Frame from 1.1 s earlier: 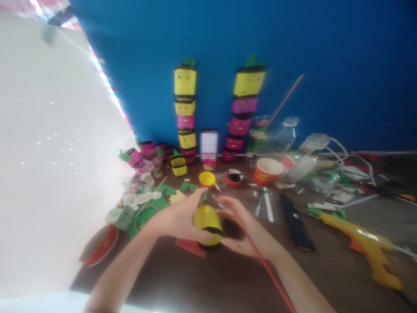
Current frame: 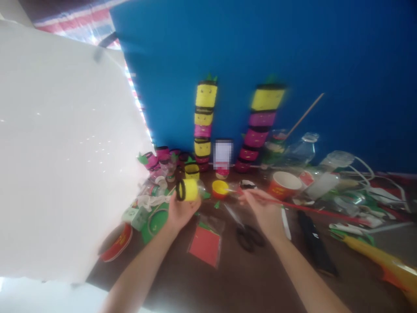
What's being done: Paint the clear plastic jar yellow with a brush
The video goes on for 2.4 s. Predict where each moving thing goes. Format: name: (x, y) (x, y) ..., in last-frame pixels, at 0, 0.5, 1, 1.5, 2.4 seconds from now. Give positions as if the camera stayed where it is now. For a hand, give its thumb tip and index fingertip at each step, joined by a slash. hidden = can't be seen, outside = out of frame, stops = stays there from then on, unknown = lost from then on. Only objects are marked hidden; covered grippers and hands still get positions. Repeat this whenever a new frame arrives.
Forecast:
yellow-painted plastic jar with black rim: (190, 190) (200, 201) (201, 203) (201, 205) (201, 207)
long red paintbrush: (302, 208) (269, 189) (275, 189) stops
left hand: (177, 189)/(191, 188) (184, 197)/(198, 188) (185, 198)/(197, 189) stops

